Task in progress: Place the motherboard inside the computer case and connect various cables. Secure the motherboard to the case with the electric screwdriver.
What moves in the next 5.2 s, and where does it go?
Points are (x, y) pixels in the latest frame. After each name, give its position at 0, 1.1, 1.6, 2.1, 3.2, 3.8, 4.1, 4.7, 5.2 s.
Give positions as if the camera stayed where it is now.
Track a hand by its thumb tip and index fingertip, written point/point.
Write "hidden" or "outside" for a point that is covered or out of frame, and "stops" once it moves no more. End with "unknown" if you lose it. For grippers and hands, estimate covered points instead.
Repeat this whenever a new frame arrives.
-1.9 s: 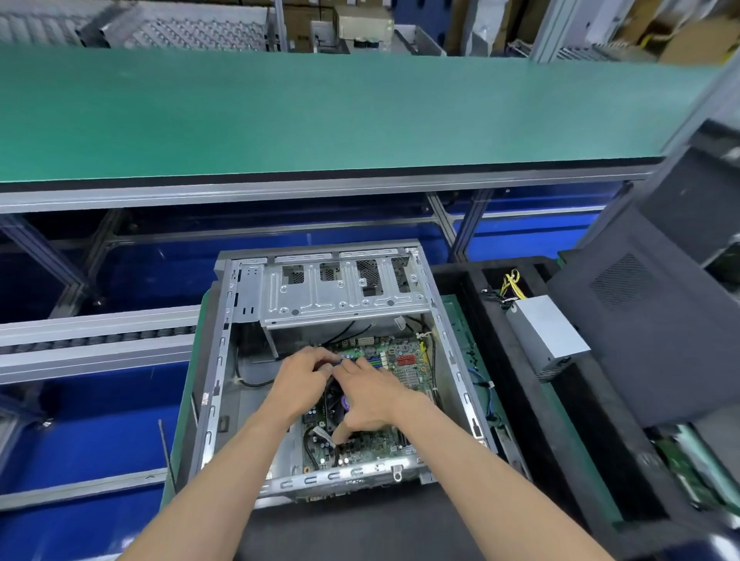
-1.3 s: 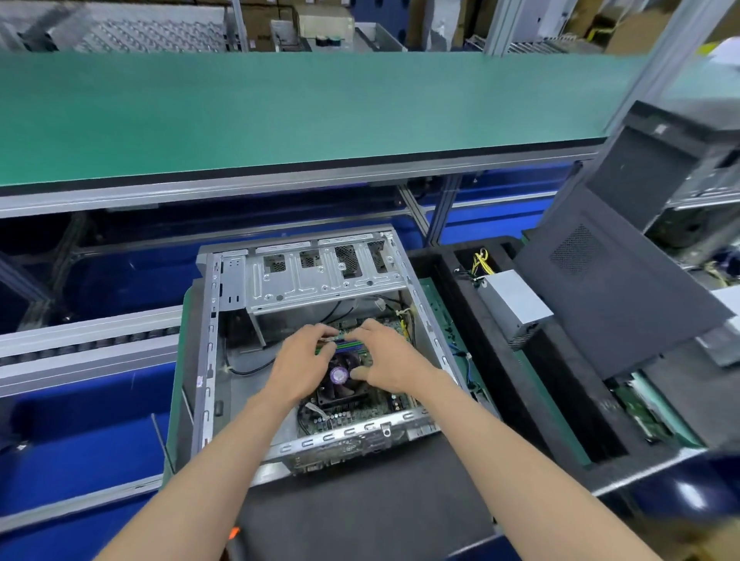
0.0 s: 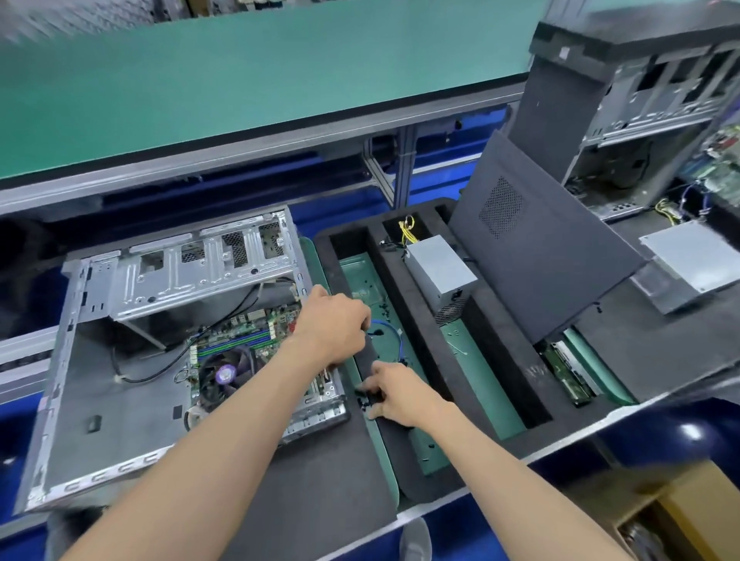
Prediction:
left hand: (357, 319)/(363, 321) (288, 253)/(330, 251) (265, 261)/(329, 235) (252, 271)/(317, 245) (266, 265)/(325, 249) stops
right hand: (365, 414)/(360, 394) (339, 292)/(338, 297) (323, 287)/(311, 284) (369, 298)/(358, 301) (368, 394)/(366, 386) (337, 296)/(330, 292) (317, 292)/(309, 285) (342, 273)/(331, 271) (365, 384)/(362, 381)

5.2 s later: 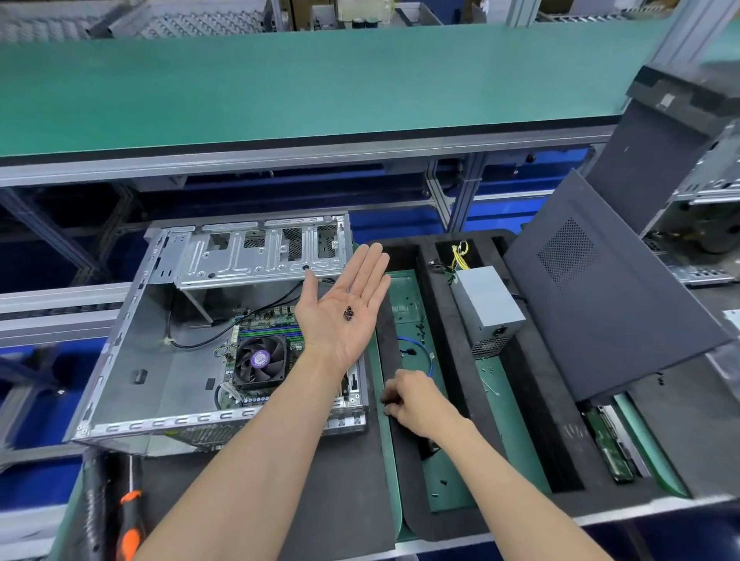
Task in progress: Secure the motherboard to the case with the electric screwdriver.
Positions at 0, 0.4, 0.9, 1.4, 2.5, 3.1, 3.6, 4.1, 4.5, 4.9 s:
handful of small black screws: (348, 313) (349, 314) (348, 315) (349, 315) (349, 317) (350, 314) (349, 315) (323, 322) (188, 350) outside
left hand: (317, 266)/(376, 260) (318, 265)/(376, 262) (318, 266)/(376, 261) (318, 264)/(374, 260) (318, 266)/(375, 259) (319, 265)/(375, 260) (320, 265)/(374, 261) (298, 270)/(349, 262) (152, 302)/(208, 278) outside
right hand: (388, 401)/(386, 397) (395, 405)/(384, 393) (390, 398)/(388, 401) (399, 368)/(393, 368) (367, 308)/(357, 308) (399, 381)/(395, 380) (390, 419)/(388, 417) (394, 351)/(397, 362) (260, 316)/(254, 297) (89, 390)/(85, 358)

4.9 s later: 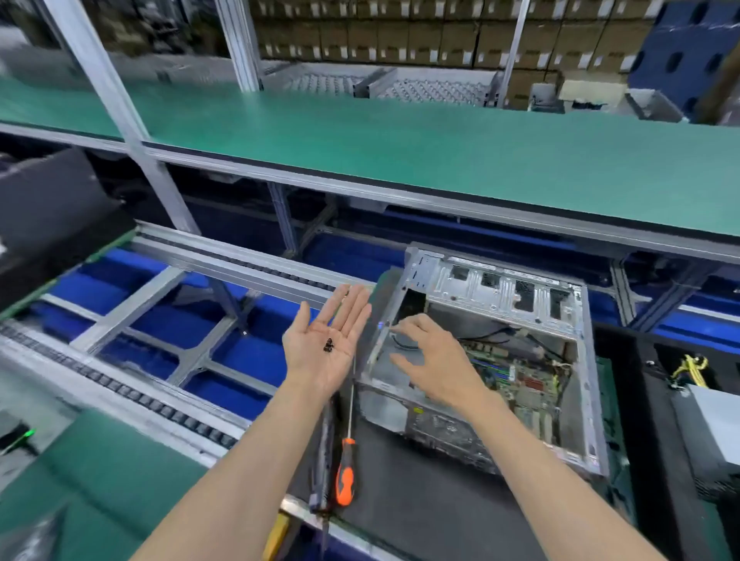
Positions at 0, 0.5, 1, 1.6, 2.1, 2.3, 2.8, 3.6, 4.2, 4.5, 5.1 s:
black corded electric screwdriver: (323, 457) (323, 457) (307, 451) (375, 252) (569, 212) (637, 197) (614, 223) (603, 214) (588, 211) (585, 203) (523, 175)
handful of small black screws: (328, 346) (258, 349) (252, 350) (272, 326) (412, 330) (443, 336) (458, 338) (445, 347) hidden hidden hidden
left hand: (311, 301)/(354, 294) (240, 308)/(283, 300) (232, 308)/(275, 300) (259, 288)/(294, 277) (414, 305)/(441, 293) (456, 336)/(474, 304) (478, 339)/(495, 304) (467, 313)/(475, 318) (456, 309)/(465, 309) (449, 304)/(462, 305) (419, 319)/(427, 324)
right hand: (392, 352)/(390, 328) (319, 438)/(301, 425) (312, 448)/(301, 446) (334, 245)/(348, 241) (601, 159)/(572, 161) (691, 162)/(619, 158) (601, 172)/(589, 201) (589, 172)/(579, 191) (573, 172)/(565, 189) (572, 166)/(563, 180) (499, 151)/(502, 160)

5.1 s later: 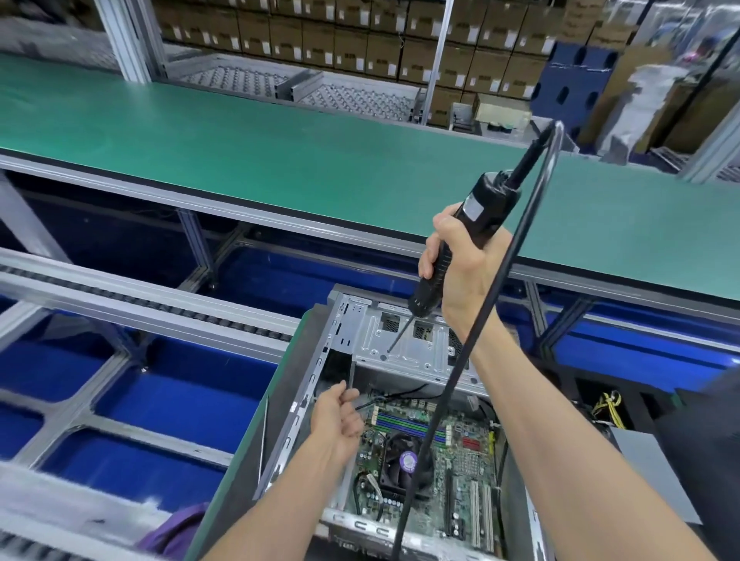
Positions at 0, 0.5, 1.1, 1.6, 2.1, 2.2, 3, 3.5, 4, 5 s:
black corded electric screwdriver: (462, 245) (433, 256) (405, 282) (397, 299) (395, 305) (396, 306) (393, 306) stops
left hand: (345, 386)/(354, 395) (348, 397)/(358, 391) (339, 405)/(350, 387) (339, 407)/(352, 390) (358, 401)/(362, 389) (359, 400)/(362, 391) (351, 406)/(362, 382) (350, 406)/(362, 381) (348, 406)/(360, 385) (365, 395)/(366, 383)
right hand: (433, 215)/(437, 228) (406, 231)/(410, 241) (380, 262)/(383, 268) (373, 281)/(376, 287) (373, 292)/(376, 300) (373, 295)/(375, 303) (369, 297)/(370, 303) (367, 303)/(365, 298) stops

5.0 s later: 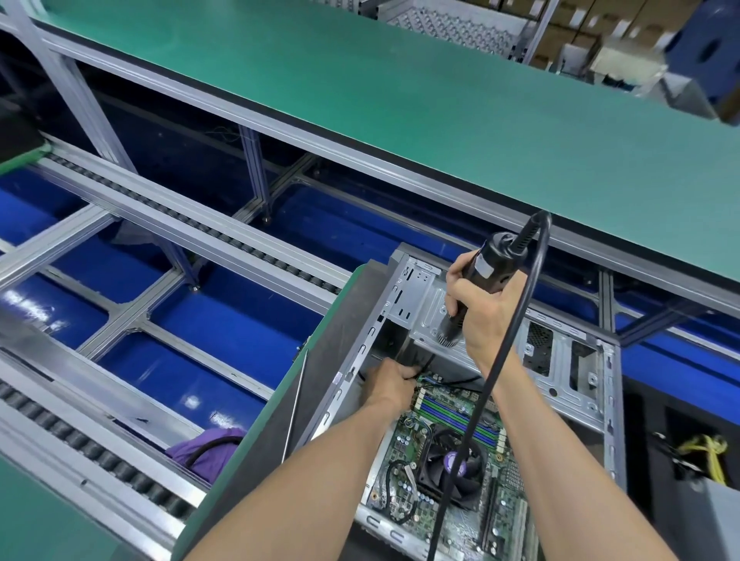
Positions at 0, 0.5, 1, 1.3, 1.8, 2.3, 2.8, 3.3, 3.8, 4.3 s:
black corded electric screwdriver: (479, 287) (482, 288) (478, 289) (478, 289) (479, 288) (487, 289) (607, 258) (725, 329) (714, 391) outside
left hand: (413, 374)/(416, 361) (412, 375)/(415, 362) (412, 376)/(415, 362) (411, 376)/(415, 362) (408, 380)/(409, 364) (408, 382)/(411, 377) (407, 382)/(410, 378) (400, 353)/(412, 362) (408, 412)/(446, 366) (411, 396)/(442, 376)
right hand: (449, 281)/(449, 273) (451, 294)/(447, 284) (448, 291)/(450, 293) (446, 290)/(446, 285) (446, 291)/(444, 275) (453, 301)/(451, 280) (535, 237)/(542, 233) (630, 276)/(656, 292) (617, 325)/(652, 345) (642, 307)/(679, 325)

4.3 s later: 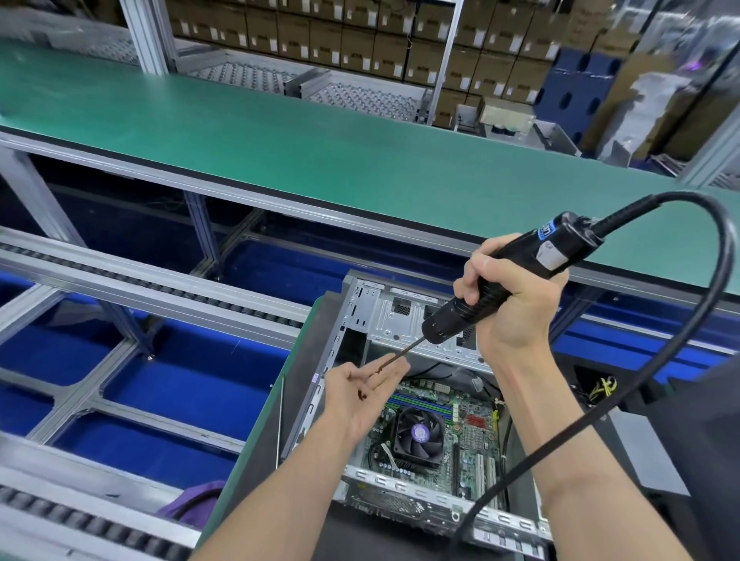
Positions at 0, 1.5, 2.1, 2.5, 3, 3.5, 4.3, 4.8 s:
black corded electric screwdriver: (511, 278) (524, 263) (434, 313) (422, 324) (410, 324) (402, 321) (403, 319) (433, 321)
left hand: (374, 377)/(396, 360) (373, 359)/(379, 357) (360, 408)/(370, 403) (364, 414)/(377, 399) (360, 407)/(376, 398) (368, 415)/(372, 402) (365, 412)/(365, 402) (368, 364)/(371, 371)
right hand: (469, 259)/(481, 262) (486, 244)/(499, 243) (402, 310)/(408, 308) (394, 320)/(399, 320) (381, 327)/(384, 319) (379, 332)/(377, 318) (379, 331)/(380, 323) (407, 333)/(403, 319)

